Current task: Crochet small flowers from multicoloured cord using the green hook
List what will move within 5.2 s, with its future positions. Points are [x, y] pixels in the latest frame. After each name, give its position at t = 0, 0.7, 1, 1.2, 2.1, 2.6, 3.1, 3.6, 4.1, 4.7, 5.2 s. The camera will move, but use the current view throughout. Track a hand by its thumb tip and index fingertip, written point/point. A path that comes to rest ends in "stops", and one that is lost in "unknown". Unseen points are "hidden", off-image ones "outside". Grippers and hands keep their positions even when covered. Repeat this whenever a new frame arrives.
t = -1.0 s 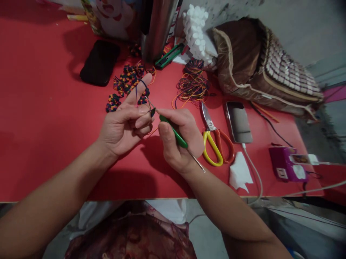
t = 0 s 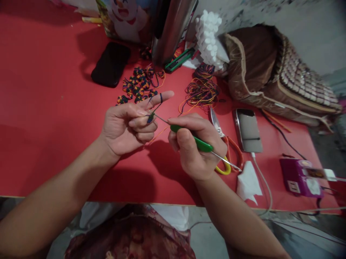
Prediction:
green crochet hook: [194, 140] [201, 136] [202, 128] [193, 126] [188, 127] [191, 132] [206, 135] [185, 148] [180, 149] [177, 150] [186, 151]
small crochet piece of multicoloured cord: [151, 118] [146, 127] [153, 125] [160, 126] [159, 117] [163, 125] [166, 129] [166, 119] stops
left hand: [145, 113]/[171, 95] [144, 117]/[176, 104] [151, 118]/[173, 107] [158, 122]/[174, 113] [155, 110]/[162, 97] [159, 120]/[172, 97] [168, 123]/[174, 107] [167, 115]/[168, 94] [172, 117]/[170, 90] [171, 116]/[169, 86] [171, 120]/[171, 89]
right hand: [177, 132]/[166, 122] [189, 125]/[175, 129] [194, 116]/[180, 124] [187, 114]/[174, 120] [172, 118]/[164, 115] [179, 121]/[168, 118] [193, 124]/[183, 129] [168, 136]/[162, 126] [167, 133]/[165, 123] [165, 135]/[164, 125] [170, 137]/[164, 128]

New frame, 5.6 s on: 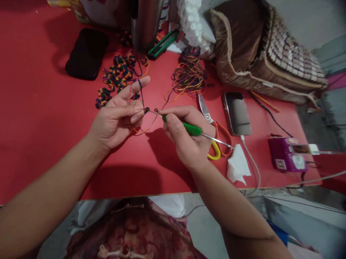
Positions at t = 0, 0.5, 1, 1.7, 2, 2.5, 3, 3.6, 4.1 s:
green crochet hook: [185, 126] [185, 116] [168, 146] [161, 143] [166, 146] [189, 121] [182, 119] [175, 120] [173, 115]
small crochet piece of multicoloured cord: [146, 110] [147, 116] [149, 110] [152, 111] [151, 113] [147, 118] [151, 115] [145, 118] [151, 113]
left hand: [146, 107]/[149, 80] [144, 104]/[155, 88] [151, 108]/[149, 64] [151, 109]/[147, 67] [152, 110]/[145, 65] [142, 116]/[157, 89] [147, 113]/[159, 90] [146, 106]/[152, 89] [149, 111]/[155, 81]
right hand: [167, 115]/[159, 115] [174, 106]/[164, 114] [154, 129]/[148, 121] [150, 128]/[146, 117] [151, 129]/[145, 120] [176, 109]/[165, 119] [173, 107]/[164, 111] [165, 109]/[159, 116] [166, 103]/[158, 106]

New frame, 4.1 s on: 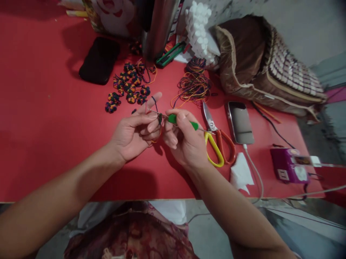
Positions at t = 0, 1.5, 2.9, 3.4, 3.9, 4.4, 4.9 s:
green crochet hook: [183, 122] [181, 143] [192, 135] [183, 128] [176, 134] [176, 131] [180, 130]
small crochet piece of multicoloured cord: [160, 119] [162, 121] [145, 127] [159, 125] [157, 127] [155, 125] [158, 123]
left hand: [159, 117]/[165, 89] [159, 118]/[169, 87] [144, 118]/[165, 106] [157, 121]/[166, 113] [156, 125]/[165, 117] [154, 118]/[162, 108] [155, 117]/[164, 107]
right hand: [177, 111]/[167, 113] [164, 134]/[160, 120] [183, 124]/[170, 129] [176, 117]/[166, 119] [157, 127]/[154, 122] [155, 123]/[157, 121] [157, 126]/[160, 121]

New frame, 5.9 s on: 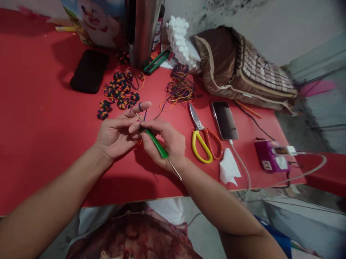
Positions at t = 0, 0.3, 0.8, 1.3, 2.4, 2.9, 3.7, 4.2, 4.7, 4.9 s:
green crochet hook: [157, 144] [166, 139] [172, 127] [175, 136] [177, 129] [173, 125] [164, 134] [166, 138] [172, 138] [174, 136]
small crochet piece of multicoloured cord: [141, 128] [143, 123] [142, 124] [142, 117] [141, 119] [143, 125] [149, 120] [142, 118] [133, 121] [132, 124]
left hand: [138, 119]/[146, 98] [137, 117]/[147, 94] [137, 117]/[146, 94] [139, 109]/[141, 89] [137, 115]/[143, 90] [140, 117]/[147, 96] [146, 117]/[147, 95] [135, 115]/[142, 92] [127, 111]/[142, 98] [125, 116]/[148, 104]
right hand: [144, 133]/[139, 126] [149, 129]/[144, 123] [158, 118]/[153, 122] [155, 125]/[150, 125] [160, 118]/[156, 124] [164, 115]/[159, 122] [151, 121]/[149, 121] [151, 131]/[146, 122] [155, 128]/[150, 126] [159, 129]/[152, 129]

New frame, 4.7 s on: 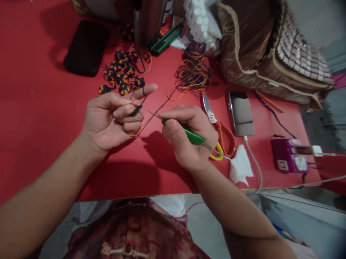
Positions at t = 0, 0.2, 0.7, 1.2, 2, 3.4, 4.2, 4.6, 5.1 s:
green crochet hook: [185, 133] [187, 131] [188, 124] [191, 116] [186, 129] [185, 120] [179, 124] [175, 132] [182, 131]
small crochet piece of multicoloured cord: [136, 111] [135, 115] [142, 118] [152, 117] [152, 112] [150, 119] [153, 107] [151, 109] [140, 109]
left hand: [129, 98]/[147, 83] [127, 104]/[154, 90] [142, 107]/[150, 95] [149, 109]/[159, 96] [152, 103]/[156, 92] [150, 107]/[155, 97] [152, 102]/[154, 80] [145, 104]/[153, 83] [133, 100]/[147, 83]
right hand: [164, 120]/[157, 117] [169, 121]/[160, 121] [177, 112]/[165, 119] [181, 100]/[173, 112] [166, 117]/[158, 117] [172, 105]/[167, 118] [159, 109]/[155, 111] [156, 123]/[151, 112] [163, 120]/[158, 115]

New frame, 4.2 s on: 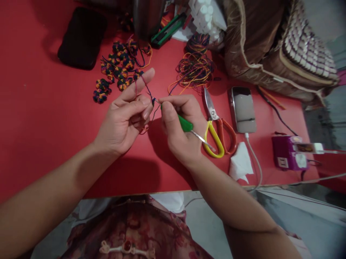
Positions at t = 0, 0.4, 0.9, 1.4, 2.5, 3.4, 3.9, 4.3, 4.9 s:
green crochet hook: [180, 120] [176, 129] [184, 128] [187, 122] hidden [182, 126] [180, 113] stops
small crochet piece of multicoloured cord: [153, 102] [151, 105] [140, 104] [138, 107] [152, 109] [149, 105] [152, 114] [152, 100] [148, 101]
left hand: [152, 97]/[154, 73] [145, 99]/[153, 77] [132, 94]/[147, 77] [134, 95]/[142, 72] [152, 102]/[155, 88] [149, 98]/[154, 84] [152, 103]/[155, 96] [145, 97]/[151, 82] [146, 92]/[150, 72]
right hand: [160, 104]/[155, 106] [156, 119]/[151, 107] [164, 115]/[158, 110] [171, 110]/[164, 113] unknown

